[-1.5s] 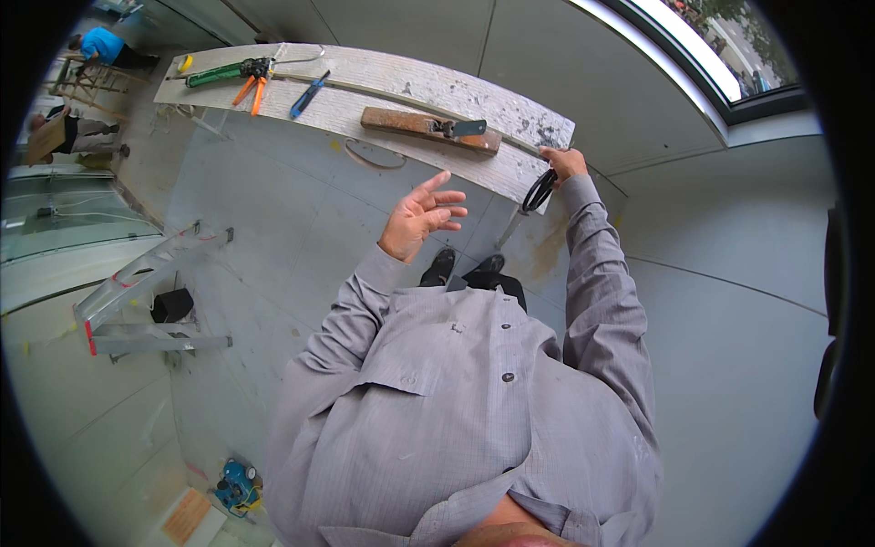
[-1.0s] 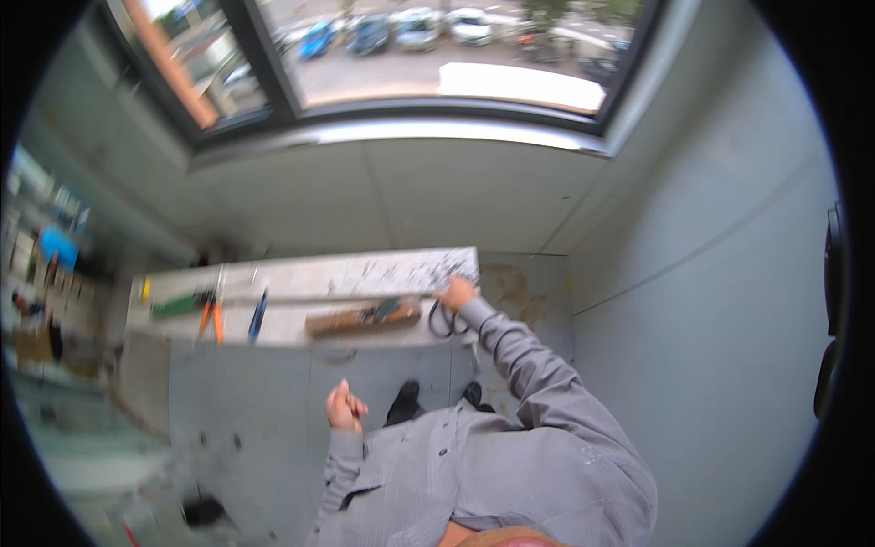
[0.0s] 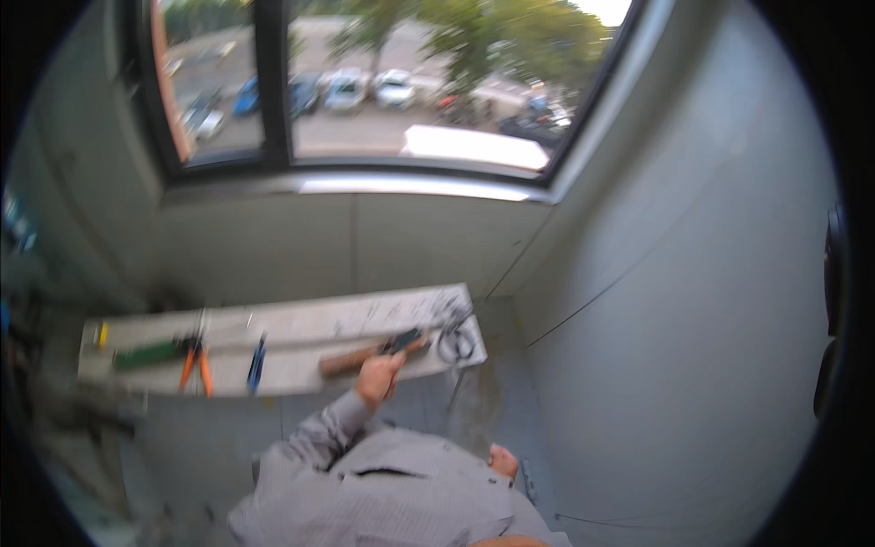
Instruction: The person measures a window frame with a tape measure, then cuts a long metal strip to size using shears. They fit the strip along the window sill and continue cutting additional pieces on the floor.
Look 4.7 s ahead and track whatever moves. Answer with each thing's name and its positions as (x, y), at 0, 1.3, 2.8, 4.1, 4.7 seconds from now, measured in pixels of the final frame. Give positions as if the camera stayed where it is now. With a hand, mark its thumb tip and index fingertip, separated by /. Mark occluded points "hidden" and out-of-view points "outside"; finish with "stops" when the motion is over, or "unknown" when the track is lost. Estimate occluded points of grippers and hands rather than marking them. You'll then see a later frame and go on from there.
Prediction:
left hand: (397, 355)/(400, 371) (163, 359)/(167, 357) (383, 315)/(379, 312) outside outside
right hand: (492, 447)/(487, 452) (374, 419)/(382, 428) outside outside unknown

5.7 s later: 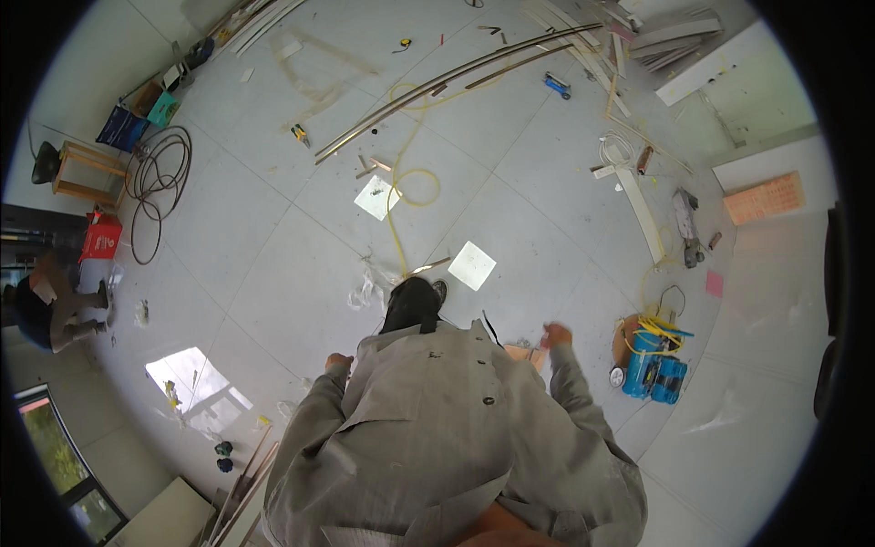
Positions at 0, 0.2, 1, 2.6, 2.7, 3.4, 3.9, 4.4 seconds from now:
yellow and black tape measure: (405, 42) (405, 42) (405, 42) (486, 55) (485, 52) (463, 75) (463, 126) (439, 340)
left hand: (355, 357)/(345, 361) (372, 339)/(363, 342) (383, 125)/(384, 135) (454, 51)/(463, 49) (457, 45)/(466, 40) (482, 63)/(474, 68) (596, 327)/(596, 340) (483, 452)/(478, 441)
right hand: (539, 324)/(539, 329) (555, 229)/(555, 231) (573, 156)/(580, 157) (474, 35)/(455, 40) (479, 31)/(457, 35) (487, 50)/(472, 61) (473, 133)/(470, 136) (445, 369)/(445, 361)

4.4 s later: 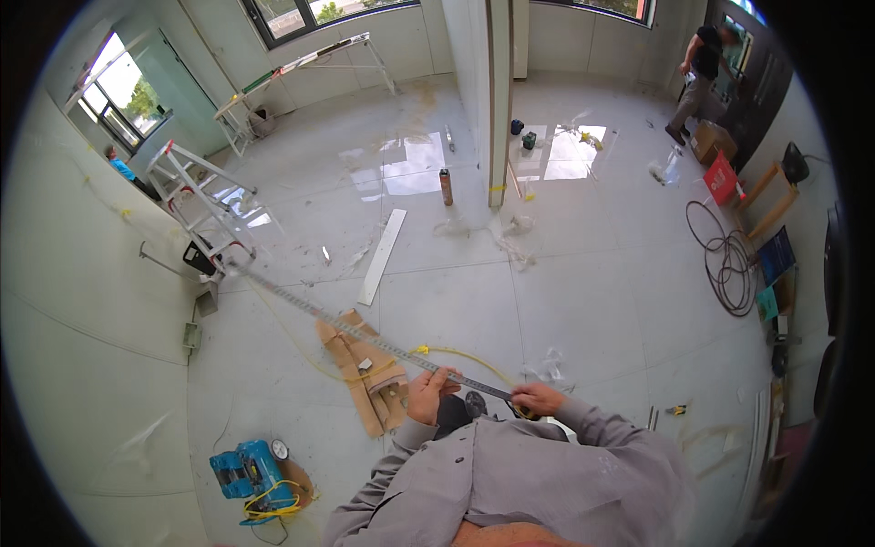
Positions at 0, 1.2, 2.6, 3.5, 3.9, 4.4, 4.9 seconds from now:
yellow and black tape measure: (521, 408) (380, 44) outside hidden hidden hidden outside
left hand: (437, 365)/(448, 371) (353, 56)/(355, 58) outside (434, 11)/(432, 9) (434, 12)/(432, 9) (436, 13)/(433, 11) outside
right hand: (514, 399)/(513, 402) (401, 104)/(401, 111) (438, 32)/(439, 36) (442, 41)/(441, 43) (447, 35)/(446, 36) (451, 33)/(450, 36) (441, 2)/(440, 4)

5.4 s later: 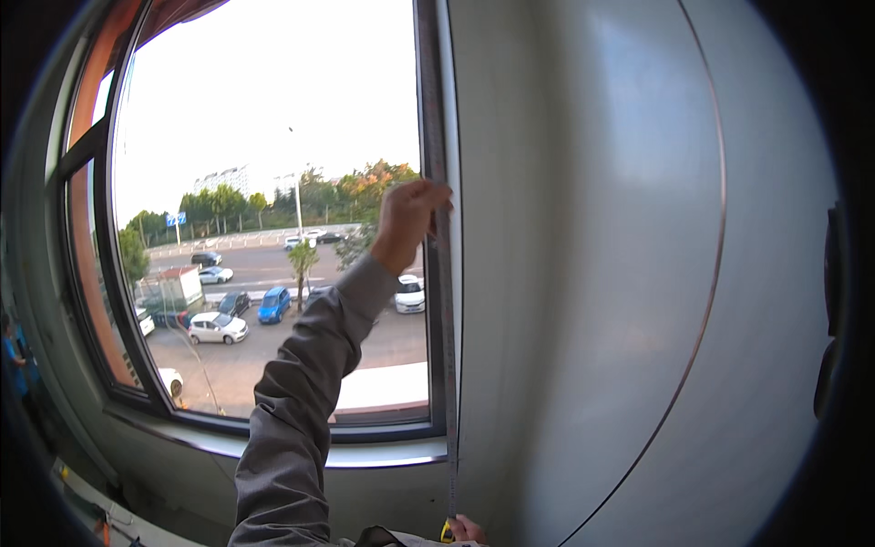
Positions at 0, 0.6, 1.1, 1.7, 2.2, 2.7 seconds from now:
yellow and black tape measure: (450, 532) (488, 445) (413, 469) (305, 486) (313, 478) (393, 465)
left hand: (445, 188)/(448, 200) (491, 85)/(499, 94) (464, 51)/(469, 53) (346, 37)/(340, 21) (351, 31)/(347, 17) (422, 45)/(412, 28)
right hand: (455, 505)/(452, 509) (495, 424)/(489, 432) (467, 469)/(458, 479) (362, 464)/(366, 471) (372, 457)/(376, 465) (430, 443)/(432, 453)

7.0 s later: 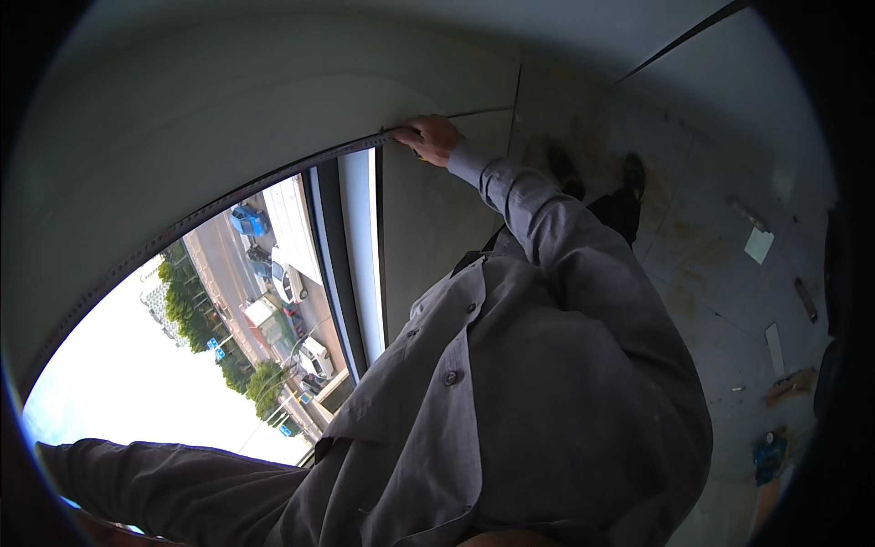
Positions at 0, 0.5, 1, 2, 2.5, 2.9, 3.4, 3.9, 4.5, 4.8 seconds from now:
yellow and black tape measure: (409, 138) (466, 150) (576, 400) (685, 426) (756, 310) (744, 286) (762, 316) (810, 398) hidden hidden
black-handled shears: hidden hidden hidden (550, 320) (540, 391) (530, 440) (726, 451) (788, 454) hidden hidden
right hand: (394, 134)/(399, 137) (439, 136)/(446, 139) (588, 243)/(581, 229) (554, 328)/(541, 315) (518, 306)/(513, 298) (520, 451)/(527, 443) (734, 445)/(730, 446) unknown

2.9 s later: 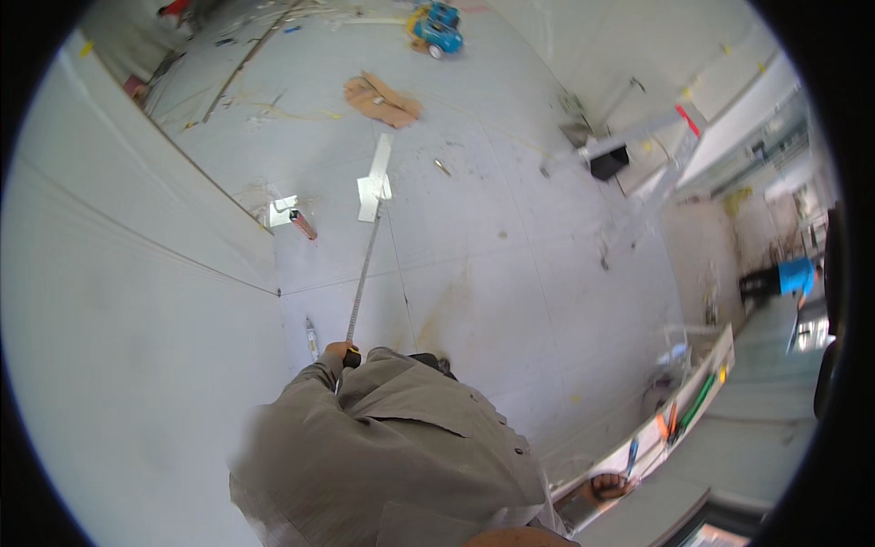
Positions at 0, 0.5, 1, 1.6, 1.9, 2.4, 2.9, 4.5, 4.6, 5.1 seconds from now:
yellow and black tape measure: (351, 358) (345, 326) (301, 183) (257, 86) (224, 90) (164, 111) (142, 119) (219, 69) stops
black-handled shears: (611, 485) (445, 241) (353, 101) (258, 73) (231, 72) (207, 76) (194, 78) (198, 110) (198, 110) hidden
left hand: (351, 340)/(357, 348) (339, 307)/(348, 313) (300, 162)/(309, 168) (255, 80)/(262, 82) (219, 87)/(226, 87) (160, 110)/(164, 109) (141, 119)/(144, 117) (223, 68)/(223, 70) stops
right hand: (630, 483)/(616, 485) (428, 242)/(437, 239) (339, 108)/(345, 107) (256, 75)/(260, 74) (228, 75)/(234, 73) (202, 77)/(212, 77) (190, 79)/(198, 79) (194, 110)/(197, 113) (195, 108)/(197, 112) (219, 70)/(224, 72)

